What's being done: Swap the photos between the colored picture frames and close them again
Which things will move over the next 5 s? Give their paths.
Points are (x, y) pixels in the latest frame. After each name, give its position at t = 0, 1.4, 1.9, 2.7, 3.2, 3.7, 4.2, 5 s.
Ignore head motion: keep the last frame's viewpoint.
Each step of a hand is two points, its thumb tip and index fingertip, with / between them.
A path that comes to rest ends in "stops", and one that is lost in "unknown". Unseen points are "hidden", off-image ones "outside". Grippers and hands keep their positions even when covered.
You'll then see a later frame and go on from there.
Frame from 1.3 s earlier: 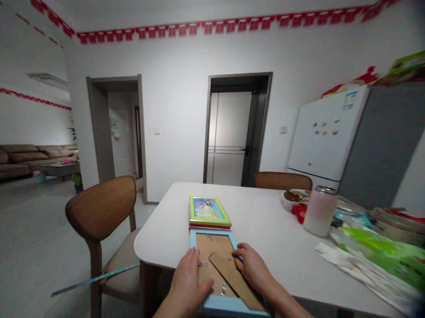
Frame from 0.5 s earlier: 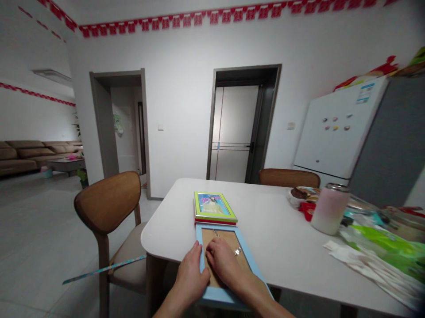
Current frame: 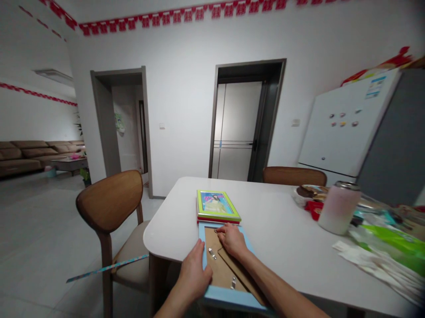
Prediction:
light blue picture frame: (228, 262) (228, 262) (229, 257) (228, 257) (238, 252) (246, 260) stops
brown backing board of the blue frame: (226, 260) (197, 243) (179, 245) stops
pink portrait photo with cream printed back: hidden (233, 256) (233, 256) (229, 254) (238, 247) (207, 249) (212, 254) (253, 258)
left hand: (205, 268)/(202, 243) (182, 233)/(182, 227) (161, 237)/(160, 228) (250, 306)/(234, 262) (260, 291)/(251, 250) (191, 258)/(185, 242) (209, 293)/(213, 257) (225, 265)/(215, 242)
right hand: (219, 232)/(216, 232) (230, 242)/(227, 231) (248, 253)/(246, 236) (248, 252)/(246, 235) (255, 240)/(252, 225) (266, 250)/(263, 242) (264, 251)/(262, 249) (263, 249)/(251, 238)

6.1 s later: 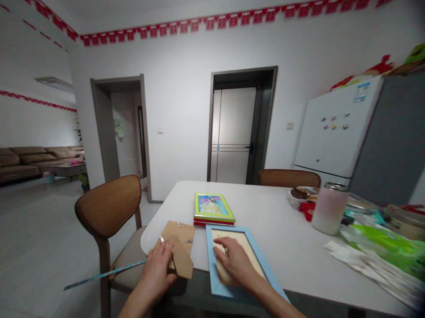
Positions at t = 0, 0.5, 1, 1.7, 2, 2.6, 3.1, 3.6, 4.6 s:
brown backing board of the blue frame: (176, 245) (191, 244) (236, 258) stops
left hand: (169, 277)/(173, 244) (182, 269)/(187, 255) (235, 289)/(232, 274) (239, 311)/(234, 282) (238, 309)/(232, 280) (237, 309)/(230, 278) (236, 311)/(229, 278) (234, 307)/(228, 280) outside/(228, 281)
right hand: (216, 248)/(214, 242) (207, 266)/(200, 246) (261, 279)/(251, 266) (256, 254)/(249, 253) (255, 251)/(250, 253) (226, 255)/(221, 257) (224, 256)/(217, 258) (248, 291)/(238, 294) (227, 234)/(225, 235)

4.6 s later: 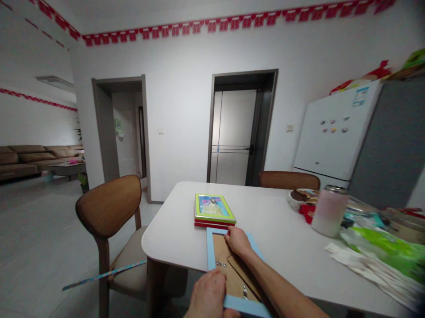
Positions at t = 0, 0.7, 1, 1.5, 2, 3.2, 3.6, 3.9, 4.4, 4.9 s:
light blue picture frame: (235, 266) (243, 257) (257, 249) (242, 274) (237, 271) (286, 242) (282, 244) stops
brown backing board of the blue frame: (232, 264) (243, 255) (258, 247) (241, 270) (235, 269) hidden hidden hidden hidden hidden
lime green picture frame: (213, 208) (213, 208) (213, 208) (213, 208) (213, 208) (213, 208) (213, 208) (212, 209) (221, 240) (224, 265)
brown backing board of the green frame: hidden hidden hidden hidden hidden hidden hidden hidden (220, 238) (223, 262)
left hand: outside/(229, 281) (247, 308)/(247, 273) (253, 297)/(249, 258) (250, 314)/(247, 289) outside/(247, 285) (271, 265)/(270, 248) (220, 233)/(215, 225) (203, 224)/(203, 223) (234, 267)/(231, 239) (252, 302)/(259, 291)
right hand: (228, 235)/(226, 235) (265, 239)/(259, 239) (260, 245)/(252, 242) (233, 239)/(232, 242) (221, 236)/(225, 237) (304, 244)/(299, 241) (239, 221)/(239, 216) (213, 225)/(213, 221) (245, 230)/(235, 221) (248, 266)/(239, 251)

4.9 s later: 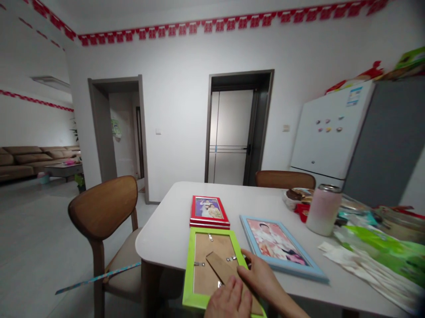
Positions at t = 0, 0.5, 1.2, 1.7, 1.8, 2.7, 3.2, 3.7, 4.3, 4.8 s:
lime green picture frame: (217, 266) (217, 261) (217, 261) (217, 261) (217, 261) (217, 261) (217, 261) (217, 261) (224, 261) (216, 251)
brown backing board of the green frame: (216, 262) (216, 258) (216, 258) (216, 258) (216, 258) (216, 258) (216, 256) (182, 241) (162, 247) (152, 247)
blue photo of a woman in a yellow dress: hidden hidden hidden hidden hidden hidden hidden (222, 263) (223, 258) (213, 244)
left hand: (245, 302)/(252, 292) (198, 272)/(192, 249) (195, 271)/(193, 248) (195, 273)/(195, 248) (194, 273)/(195, 249) (195, 271)/(196, 247) (197, 269)/(196, 246) (171, 240)/(168, 226) (174, 249)/(174, 231) (237, 271)/(233, 246)
right hand: (241, 266)/(233, 251) (234, 256)/(227, 255) (198, 256)/(197, 261) (201, 245)/(200, 250) (208, 235)/(207, 241) (222, 282)/(217, 284) (223, 263)/(215, 251) (218, 241)/(216, 232) (246, 257)/(245, 242) (232, 241)/(236, 226)

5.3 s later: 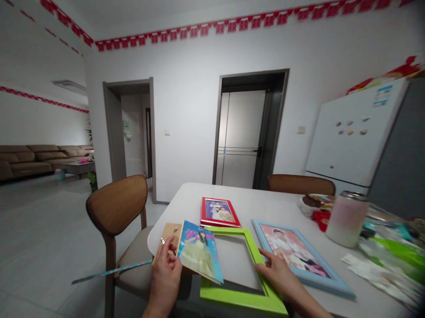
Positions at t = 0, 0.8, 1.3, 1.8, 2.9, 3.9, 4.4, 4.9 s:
brown backing board of the green frame: (169, 241) (169, 241) (169, 241) (169, 241) (178, 246) (231, 266) (232, 261) (231, 265)
blue photo of a woman in a yellow dress: (200, 251) (199, 245) (217, 238) (241, 261) (234, 259) hidden hidden hidden
left hand: (177, 255)/(174, 237) (191, 264)/(202, 250) (204, 243)/(208, 238) (223, 293)/(218, 262) (168, 274)/(173, 247) (227, 292)/(232, 277) (229, 315)/(226, 282) (226, 308)/(221, 273)
right hand: (259, 262)/(258, 248) (242, 260)/(236, 251) (230, 246)/(222, 242) unknown

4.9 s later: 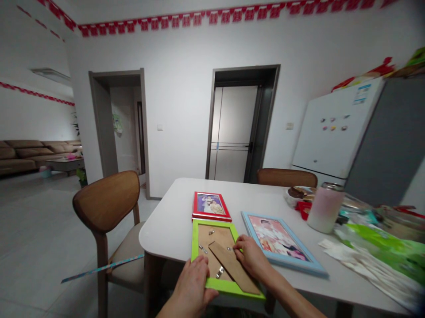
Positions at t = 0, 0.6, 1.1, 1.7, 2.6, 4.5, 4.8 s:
left hand: (214, 294)/(211, 262) (219, 309)/(213, 269) (220, 311)/(212, 268) (218, 308)/(211, 267) (224, 305)/(220, 270) (200, 228)/(197, 224) unknown
right hand: (236, 248)/(232, 253) (213, 234)/(211, 237) (213, 227)/(215, 228) (208, 252)/(203, 257) (234, 262)/(226, 249) (212, 222)/(209, 210) (208, 226)/(205, 223)

